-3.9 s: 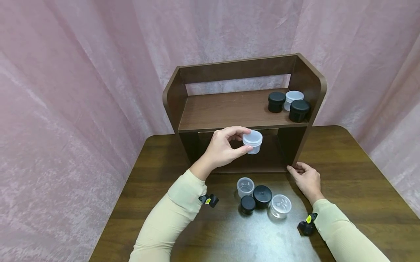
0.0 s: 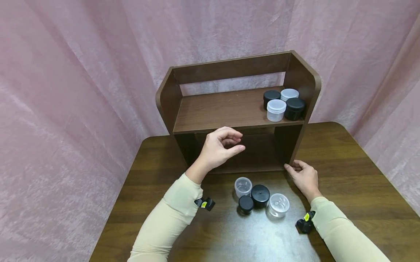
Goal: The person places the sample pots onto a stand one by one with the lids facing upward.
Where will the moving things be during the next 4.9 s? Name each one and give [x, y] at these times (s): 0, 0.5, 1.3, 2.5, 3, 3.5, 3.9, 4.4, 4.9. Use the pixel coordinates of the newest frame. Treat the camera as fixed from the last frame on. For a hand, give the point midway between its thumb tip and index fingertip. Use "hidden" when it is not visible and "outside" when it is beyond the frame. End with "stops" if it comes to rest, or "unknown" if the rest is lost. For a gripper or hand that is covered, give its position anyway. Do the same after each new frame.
large clear plastic pot: [243, 187] [243, 187] [243, 187] [243, 188] [243, 187] [240, 188] [239, 186] [241, 181] [238, 169]
left hand: [240, 143] [225, 167] [232, 183] [240, 186] [240, 188] [237, 188] [235, 187] [235, 182] [232, 170]

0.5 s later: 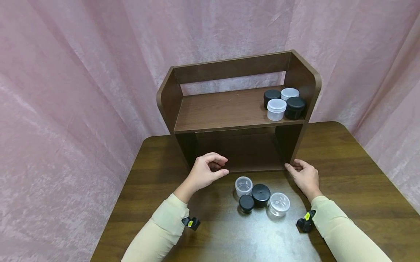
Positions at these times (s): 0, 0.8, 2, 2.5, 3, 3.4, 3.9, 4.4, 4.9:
large clear plastic pot: [243, 186] [243, 186] [244, 187] [244, 187] [241, 187] [239, 185] [241, 180] [238, 168] [241, 141]
left hand: [225, 166] [233, 182] [241, 186] [241, 187] [238, 187] [235, 186] [235, 181] [232, 169] [233, 141]

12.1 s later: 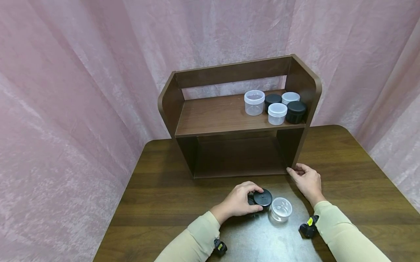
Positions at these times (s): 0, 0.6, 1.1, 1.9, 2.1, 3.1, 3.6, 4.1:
large black pot: [262, 200] [262, 196] [258, 184] [250, 135] [249, 124] [254, 115] stops
left hand: [261, 199] [259, 194] [255, 184] [245, 134] [245, 122] [251, 111] stops

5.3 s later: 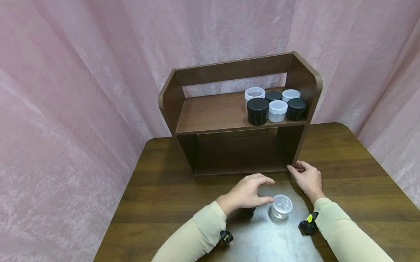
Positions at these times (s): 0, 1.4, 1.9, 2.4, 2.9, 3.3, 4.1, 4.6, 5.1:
large clear plastic pot: [282, 207] [282, 206] [279, 202] [271, 186] [259, 173] [247, 163] [232, 146] [221, 127] [221, 108]
left hand: [271, 191] [281, 204] [278, 199] [269, 185] [257, 170] [245, 161] [228, 144] [215, 124] [217, 104]

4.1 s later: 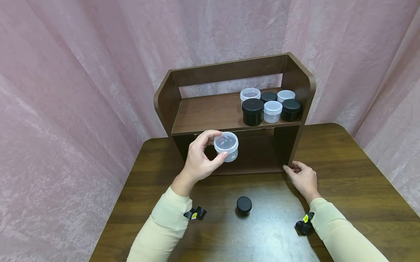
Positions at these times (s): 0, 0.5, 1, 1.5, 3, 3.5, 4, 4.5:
large clear plastic pot: [226, 146] [216, 127] [216, 108] [229, 105] stops
left hand: [222, 144] [210, 125] [212, 104] [225, 100] [225, 98] [216, 110] [225, 155] [234, 188]

